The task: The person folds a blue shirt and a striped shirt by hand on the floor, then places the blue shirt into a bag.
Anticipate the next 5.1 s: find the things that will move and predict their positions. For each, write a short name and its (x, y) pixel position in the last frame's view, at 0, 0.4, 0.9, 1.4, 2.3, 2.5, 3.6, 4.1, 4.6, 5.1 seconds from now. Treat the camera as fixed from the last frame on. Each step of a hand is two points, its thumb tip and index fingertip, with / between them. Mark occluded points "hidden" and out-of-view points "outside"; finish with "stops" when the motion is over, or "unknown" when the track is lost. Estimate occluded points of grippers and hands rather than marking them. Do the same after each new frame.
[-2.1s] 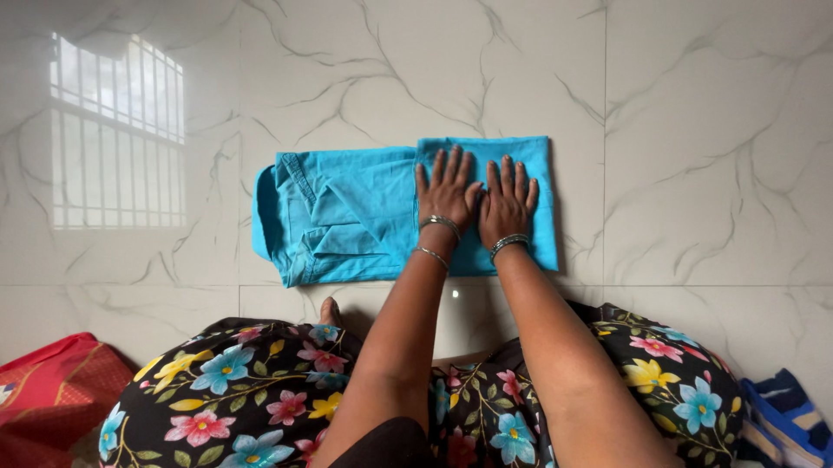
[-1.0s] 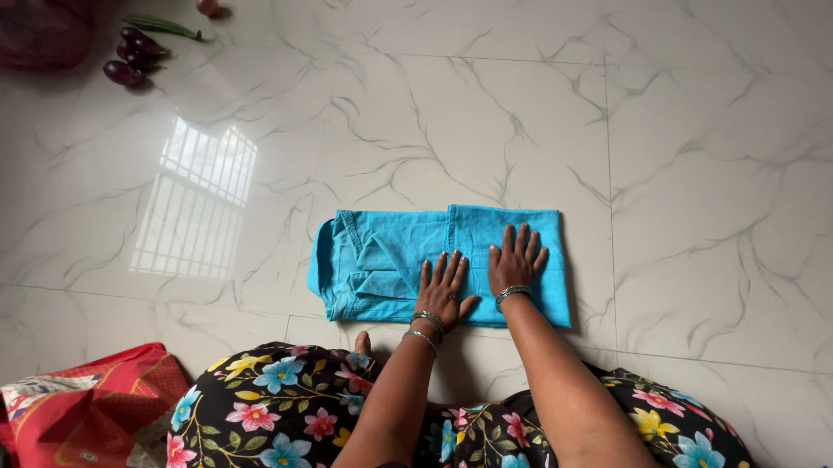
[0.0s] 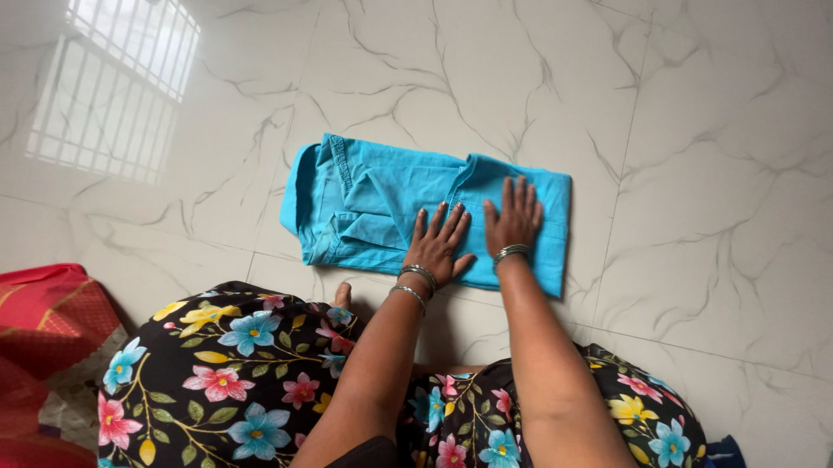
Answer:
blue button-up shirt: (429, 214) (429, 214) (429, 214) (429, 214) (448, 204) (448, 206) (512, 220) (517, 236) (483, 227) (518, 209)
left hand: (472, 255)/(465, 211) (471, 254)/(466, 211) (472, 255)/(451, 209) (477, 252)/(457, 204) (339, 176)/(294, 209) (346, 177)/(317, 204) (464, 213)/(442, 191) (474, 263)/(459, 263) (447, 203)/(410, 187) (474, 179)/(460, 179)
right hand: (486, 199)/(510, 175) (530, 206)/(568, 195) (489, 214)/(497, 190) (515, 206)/(542, 188) (437, 212)/(461, 178) (433, 214)/(456, 180) (566, 211)/(585, 223) (598, 229)/(622, 214) (515, 235)/(531, 230) (573, 216)/(576, 213)

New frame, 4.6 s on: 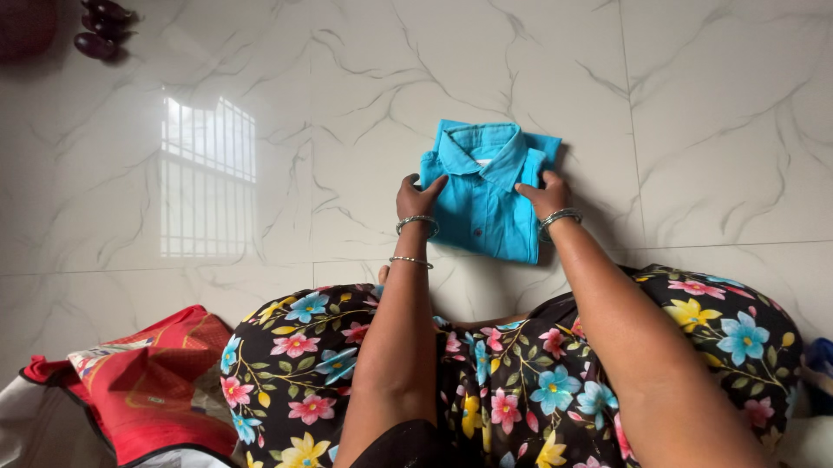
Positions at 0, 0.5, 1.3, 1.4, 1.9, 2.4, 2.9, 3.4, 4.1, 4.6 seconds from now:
blue button-up shirt: (485, 192) (498, 162) (476, 210) (471, 212) (471, 212) (474, 204) (485, 155) (480, 203) stops
left hand: (441, 181)/(411, 180) (447, 150)/(439, 155) (432, 217)/(416, 227) (419, 215)/(404, 221) (474, 204)/(433, 184) (430, 172)/(396, 165) (430, 190)/(425, 163) (476, 190)/(459, 170) (483, 192)/(442, 169) (481, 209)/(448, 189)
right hand: (516, 190)/(533, 181) (552, 151)/(554, 148) (520, 198)/(533, 187) (524, 196)/(542, 177) (484, 201)/(505, 171) (503, 173)/(522, 149) (563, 174)/(558, 168) (527, 173)/(529, 153) (493, 170)/(513, 141) (496, 194)/(521, 167)

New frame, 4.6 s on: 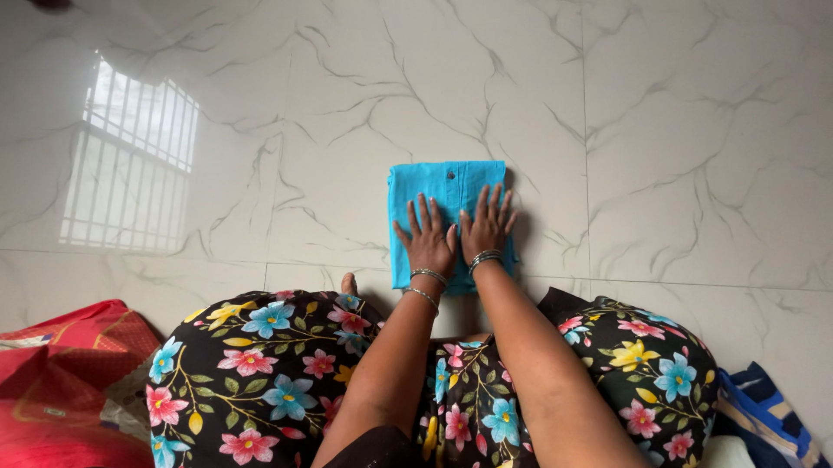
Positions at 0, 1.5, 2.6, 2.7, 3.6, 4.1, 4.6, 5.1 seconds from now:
blue button-up shirt: (450, 225) (450, 225) (450, 225) (450, 225) (462, 216) (549, 172) (449, 210) (448, 215)
left hand: (453, 225)/(423, 201) (447, 220)/(423, 192) (459, 240)/(434, 205) (454, 255)/(423, 220) (432, 242)/(430, 223) (456, 201)/(463, 210) (418, 223)/(402, 223) (367, 230)/(360, 228)
right hand: (467, 211)/(494, 188) (451, 184)/(469, 157) (453, 241)/(473, 213) (459, 246)/(487, 216) (486, 238)/(492, 233) (548, 199)/(558, 161) (499, 214)/(507, 199) (513, 236)/(518, 221)

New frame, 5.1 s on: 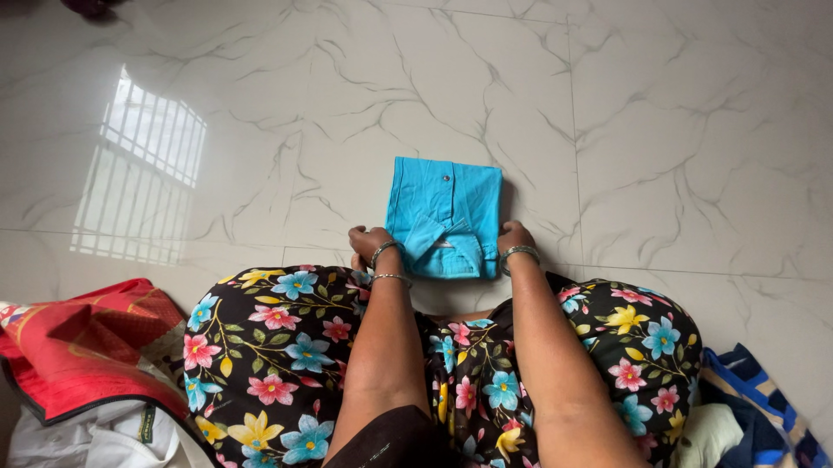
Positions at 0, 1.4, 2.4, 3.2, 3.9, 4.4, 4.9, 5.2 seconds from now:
left hand: (371, 230)/(364, 230) (433, 223)/(394, 207) (412, 198)/(385, 182) (435, 214)/(417, 191) (409, 207)/(382, 191) (443, 238)/(425, 212) (443, 237)/(401, 213) (442, 249)/(385, 223)
right hand: (502, 237)/(506, 225) (454, 235)/(483, 212) (449, 233)/(475, 207) (435, 200)/(441, 172) (478, 236)/(495, 208) (451, 251)/(449, 218) (441, 253)/(456, 207) (458, 252)/(494, 208)

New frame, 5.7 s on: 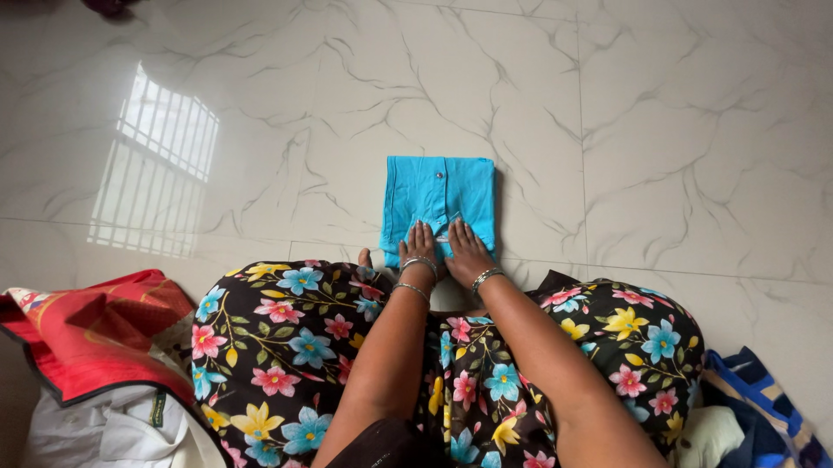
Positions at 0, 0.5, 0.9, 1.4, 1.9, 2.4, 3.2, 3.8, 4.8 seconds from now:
blue button-up shirt: (439, 212) (439, 212) (439, 212) (439, 212) (439, 212) (439, 212) (439, 212) (454, 191) (448, 222)
left hand: (447, 259)/(424, 217) (448, 267)/(402, 220) (440, 233)/(395, 218) (432, 213)/(419, 188) (407, 218)/(380, 201) (444, 201)/(428, 175) (395, 209)/(368, 202) (417, 197)/(412, 195) (449, 220)/(439, 194)
right hand: (446, 256)/(454, 219) (437, 249)/(472, 206) (452, 237)/(493, 209) (439, 213)/(445, 185) (464, 212)/(486, 190) (439, 206)/(450, 178) (464, 209)/(487, 193) (493, 205)/(496, 195) (433, 209)/(445, 183)

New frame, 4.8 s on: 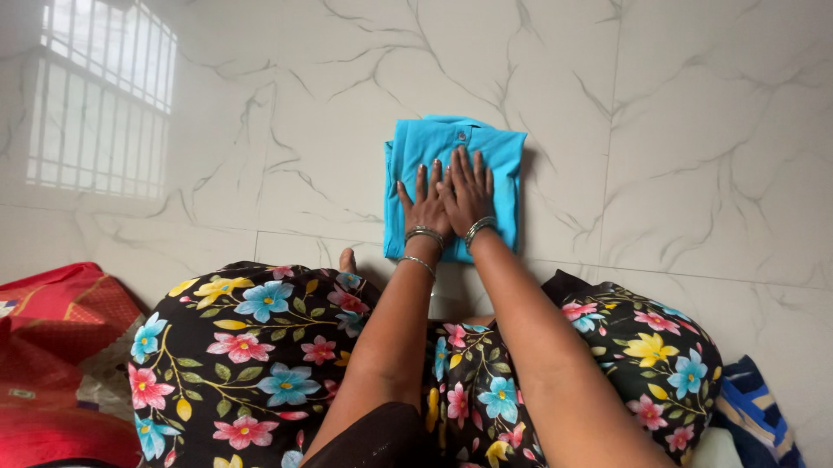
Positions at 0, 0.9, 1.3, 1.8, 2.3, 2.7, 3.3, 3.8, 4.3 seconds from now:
blue button-up shirt: (454, 190) (454, 190) (454, 190) (454, 190) (454, 190) (454, 190) (454, 190) (454, 190) (460, 215)
left hand: (458, 196)/(448, 163) (431, 198)/(392, 182) (445, 196)/(434, 167) (454, 194)/(432, 165) (452, 197)/(431, 166) (451, 196)/(430, 165) (431, 201)/(383, 185) (444, 207)/(413, 181) (418, 180)/(409, 187)
right hand: (441, 184)/(457, 150) (497, 189)/(534, 173) (450, 181)/(466, 150) (457, 163)/(482, 132) (431, 168)/(431, 132) (441, 164)/(457, 130) (461, 241)/(479, 207) (479, 218)/(497, 194) (503, 175)/(501, 175)

